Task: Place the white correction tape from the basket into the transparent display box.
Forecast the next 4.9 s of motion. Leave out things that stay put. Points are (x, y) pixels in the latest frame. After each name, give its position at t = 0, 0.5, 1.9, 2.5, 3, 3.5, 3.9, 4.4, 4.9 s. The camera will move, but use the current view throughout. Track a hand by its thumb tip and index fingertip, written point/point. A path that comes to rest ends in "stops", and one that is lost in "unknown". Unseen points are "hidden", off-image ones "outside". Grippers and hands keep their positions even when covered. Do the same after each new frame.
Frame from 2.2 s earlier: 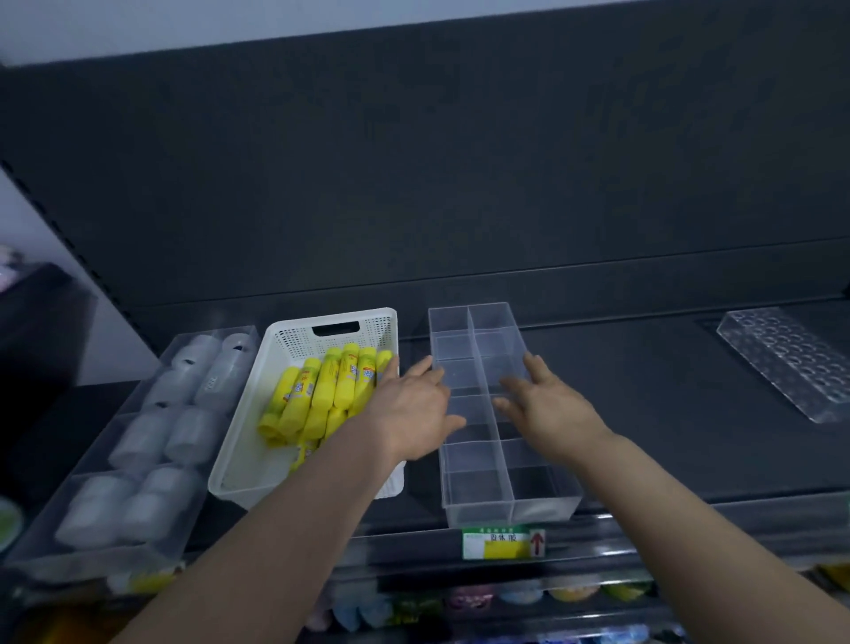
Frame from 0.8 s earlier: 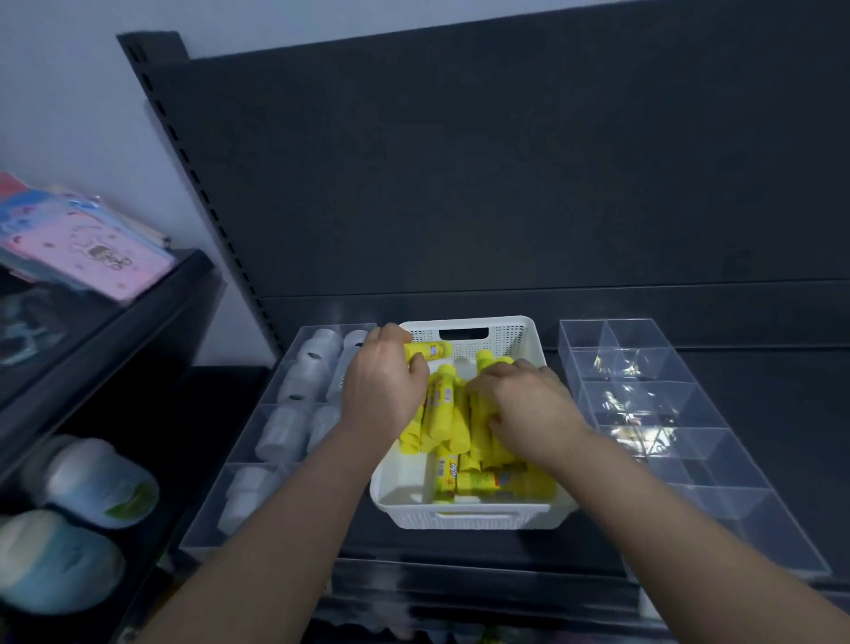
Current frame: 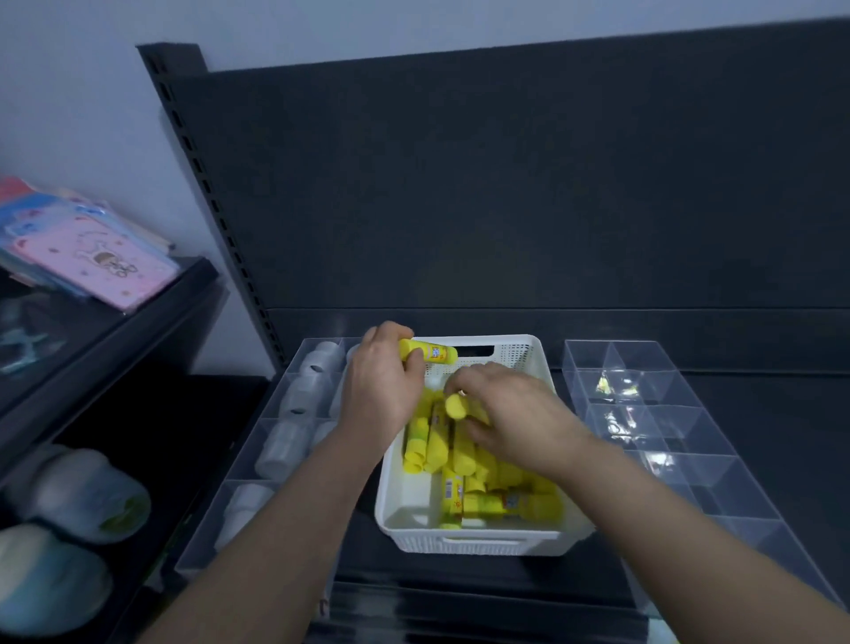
yellow glue stick: (429, 352) (588, 326) (583, 342) stops
yellow glue stick: (465, 409) (670, 325) (607, 348) stops
yellow glue stick: hidden hidden hidden (522, 387) (425, 339) (472, 320) (626, 324) (630, 352) (625, 344)
yellow glue stick: hidden hidden hidden hidden hidden (520, 347) (691, 334) (698, 325) (653, 351)
left hand: (413, 346)/(408, 330) (582, 307)/(574, 290) (487, 375)/(496, 370) (519, 413)/(494, 396) (414, 332)/(400, 322) (462, 309)/(445, 298) (626, 304)/(617, 283) (646, 322)/(643, 308) (604, 312)/(607, 312)
right hand: (466, 417)/(449, 392) (683, 318)/(684, 285) (567, 372)/(554, 364) (555, 399)/(540, 384) (485, 375)/(486, 361) (534, 348)/(531, 324) (712, 323)/(709, 293) (714, 312)/(713, 287) (672, 329)/(653, 313)

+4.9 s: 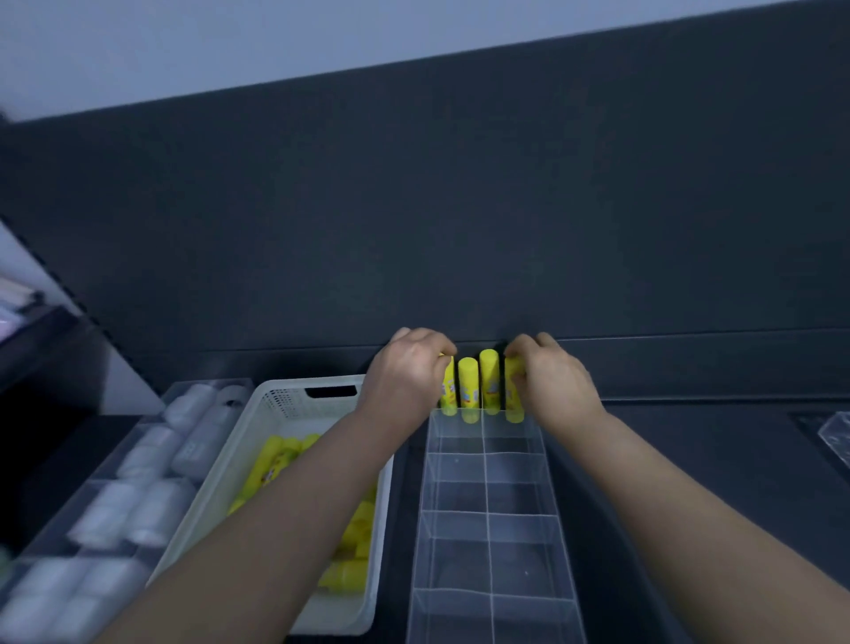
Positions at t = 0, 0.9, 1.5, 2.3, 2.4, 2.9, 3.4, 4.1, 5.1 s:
yellow glue stick: hidden hidden hidden hidden hidden hidden (274, 460) (301, 424) (440, 415)
yellow glue stick: hidden hidden hidden hidden hidden hidden hidden (343, 407) (461, 423)
left hand: (442, 353)/(449, 353) (311, 422)/(326, 409) (269, 417)/(288, 402) (277, 445)/(293, 431) (279, 445)/(294, 433) (366, 492)/(358, 494) (255, 397)/(254, 414) (277, 376)/(290, 370) (418, 392)/(425, 371)
right hand: (525, 366)/(511, 347) (377, 448)/(373, 437) (331, 460)/(353, 430) (331, 481)/(362, 451) (326, 493)/(374, 461) (376, 488)/(376, 478) (302, 509)/(304, 477) (344, 416)/(349, 384) (463, 405)/(452, 378)

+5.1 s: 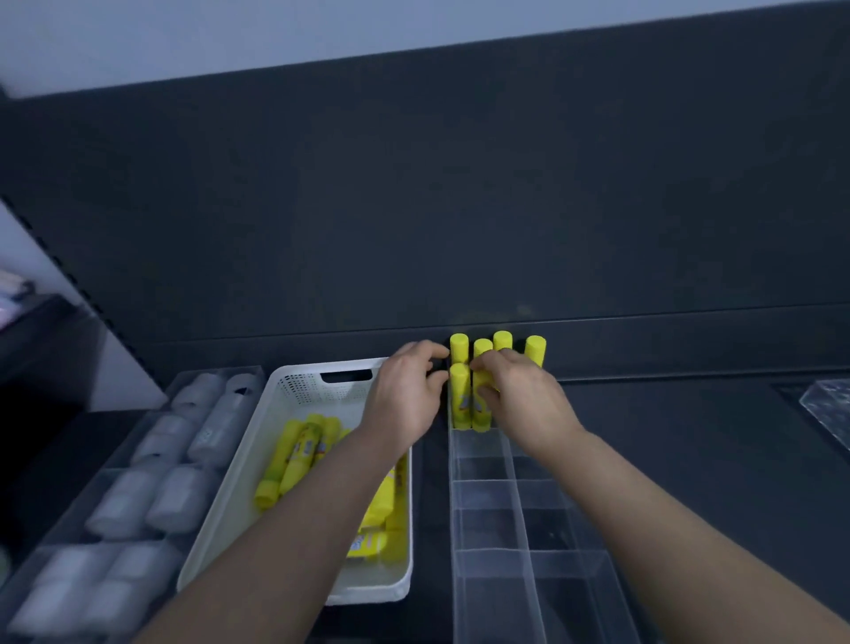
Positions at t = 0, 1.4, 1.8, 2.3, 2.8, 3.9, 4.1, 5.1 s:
yellow glue stick: hidden hidden (339, 425) (310, 396) (424, 356) (509, 393) stops
yellow glue stick: hidden hidden hidden (330, 455) (477, 392) (539, 397) (524, 402) (524, 402)
left hand: (441, 370)/(446, 351) (359, 516)/(359, 424) (314, 446)/(309, 405) (285, 406)/(288, 378) (423, 354)/(406, 324) (466, 357)/(475, 338) (412, 358)/(424, 342) (315, 388)/(307, 378)
right hand: (485, 381)/(472, 356) (390, 452)/(385, 442) (357, 453)/(357, 442) (358, 470)/(348, 441) (484, 369)/(489, 337) (536, 372)/(520, 348) (513, 368)/(499, 346) (359, 449)/(349, 432)

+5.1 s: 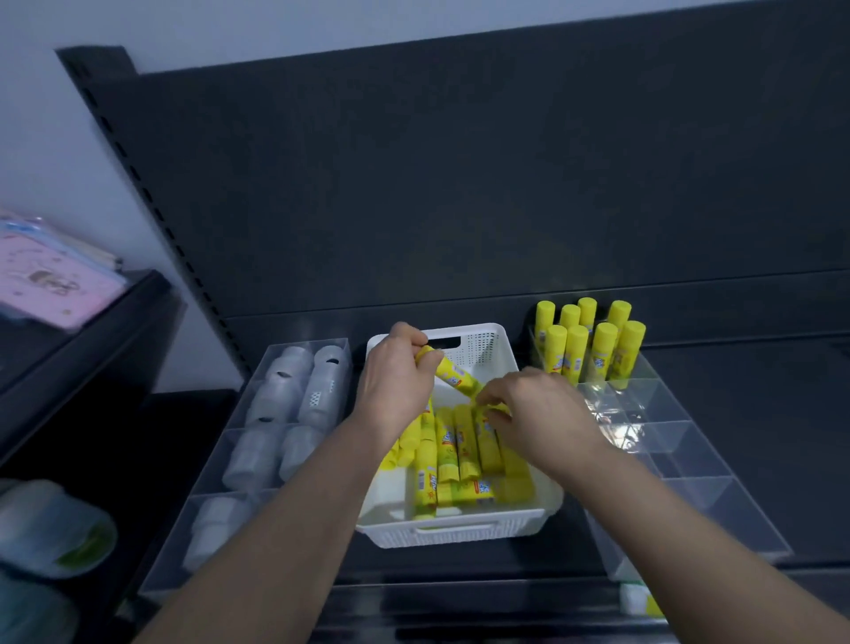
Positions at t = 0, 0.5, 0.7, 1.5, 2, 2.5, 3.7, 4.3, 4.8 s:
yellow glue stick: (450, 373) (440, 393) (438, 378) (590, 345) (576, 391) stops
yellow glue stick: hidden hidden (474, 451) (647, 341) (609, 355) (604, 386) stops
yellow glue stick: hidden hidden hidden hidden hidden hidden (438, 374) (394, 377) (455, 346)
left hand: (435, 345)/(422, 338) (428, 361)/(419, 354) (419, 346)/(412, 338) (596, 321)/(592, 305) (587, 357)/(582, 347) (474, 334)/(488, 323) (444, 354)/(434, 331) (399, 360)/(385, 335) (461, 323)/(451, 299)
right hand: (487, 397)/(471, 385) (499, 462)/(491, 457) (475, 458)/(469, 430) (649, 344)/(650, 305) (610, 356)/(607, 322) (596, 362)/(594, 321) (506, 406)/(488, 392) (442, 440)/(449, 405) (489, 410)/(487, 345)

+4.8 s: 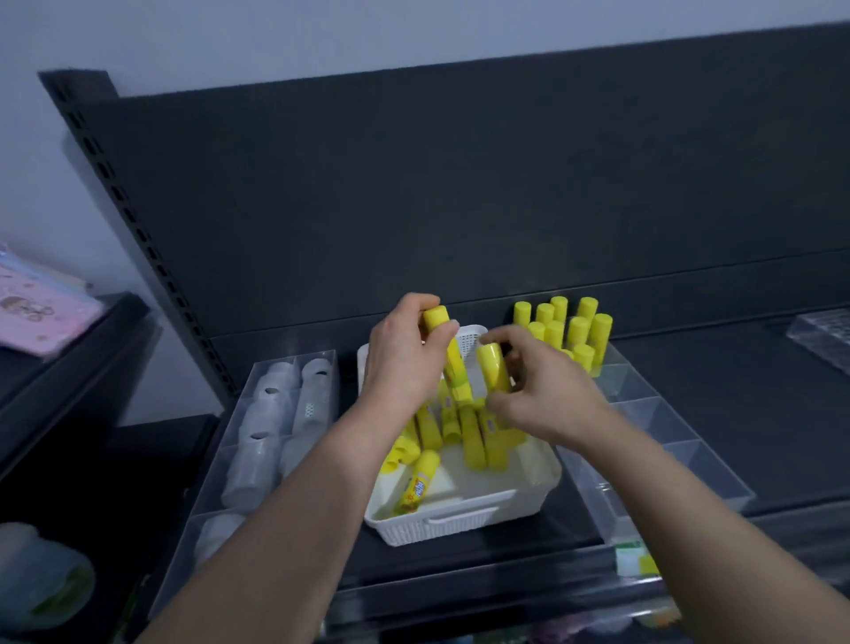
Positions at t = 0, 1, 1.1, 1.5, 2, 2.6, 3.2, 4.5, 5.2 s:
yellow glue stick: (446, 345) (610, 375) stops
yellow glue stick: (495, 374) (637, 363) (632, 373) (629, 371) stops
yellow glue stick: hidden hidden hidden hidden hidden (393, 394) (371, 374) (366, 378) (544, 354)
yellow glue stick: hidden hidden hidden hidden hidden hidden hidden (419, 455) (617, 381)
left hand: (453, 321)/(441, 300) (619, 340)/(609, 310) (597, 335)/(587, 312) (532, 336)/(531, 318) (441, 464)/(423, 453) (387, 366)/(381, 351) (367, 353)/(360, 339) (361, 356)/(352, 342) (544, 324)/(538, 303)
right hand: (487, 397)/(479, 338) (648, 352)/(637, 326) (643, 360)/(630, 334) (627, 338)/(619, 295) (510, 424)/(488, 404) (450, 424)/(434, 412) (397, 468)/(394, 422) (400, 473)/(398, 440) (632, 353)/(628, 338)

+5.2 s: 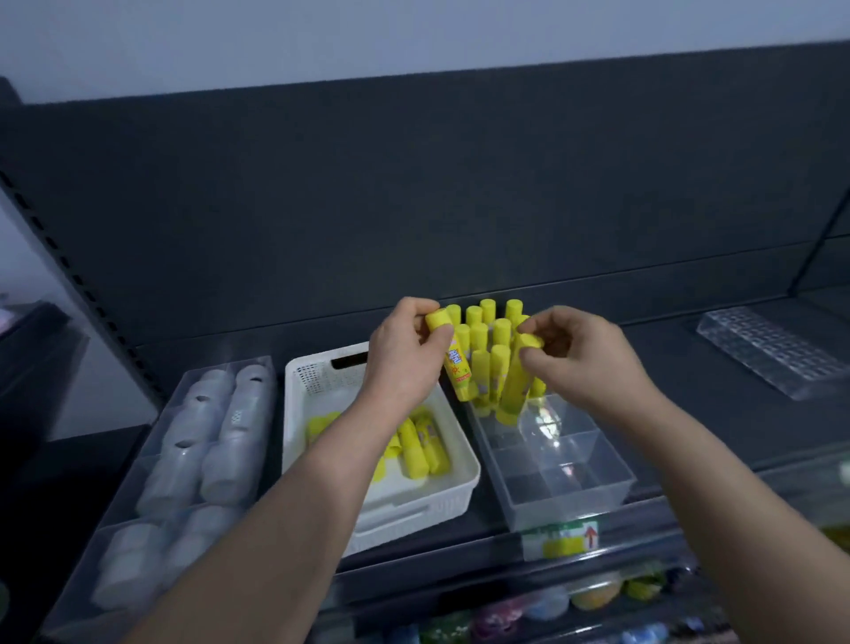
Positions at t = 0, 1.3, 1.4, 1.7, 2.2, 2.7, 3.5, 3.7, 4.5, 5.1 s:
yellow glue stick: (452, 355) (485, 395) stops
yellow glue stick: (518, 378) (515, 399) stops
yellow glue stick: hidden hidden hidden hidden (330, 405) (318, 387) (548, 388) (540, 404) (539, 397) (539, 397)
yellow glue stick: hidden hidden hidden hidden (389, 421) (373, 377) (598, 368) (573, 384) (565, 398) (565, 398)
left hand: (450, 326)/(445, 307) (361, 429)/(351, 422) (379, 443)/(362, 431) (348, 397)/(324, 376) (320, 376)/(312, 366) (306, 350)/(307, 339) (563, 364)/(559, 342) (558, 380)/(550, 352) (406, 434)/(390, 425) (345, 390)/(340, 370)
right hand: (525, 352)/(522, 338) (453, 421)/(433, 416) (459, 457)/(441, 449) (444, 427)/(429, 421) (387, 409)/(382, 384) (358, 365)/(360, 333) (618, 357)/(609, 327) (589, 378)/(577, 350) (475, 402)/(456, 397) (424, 434)/(402, 424)

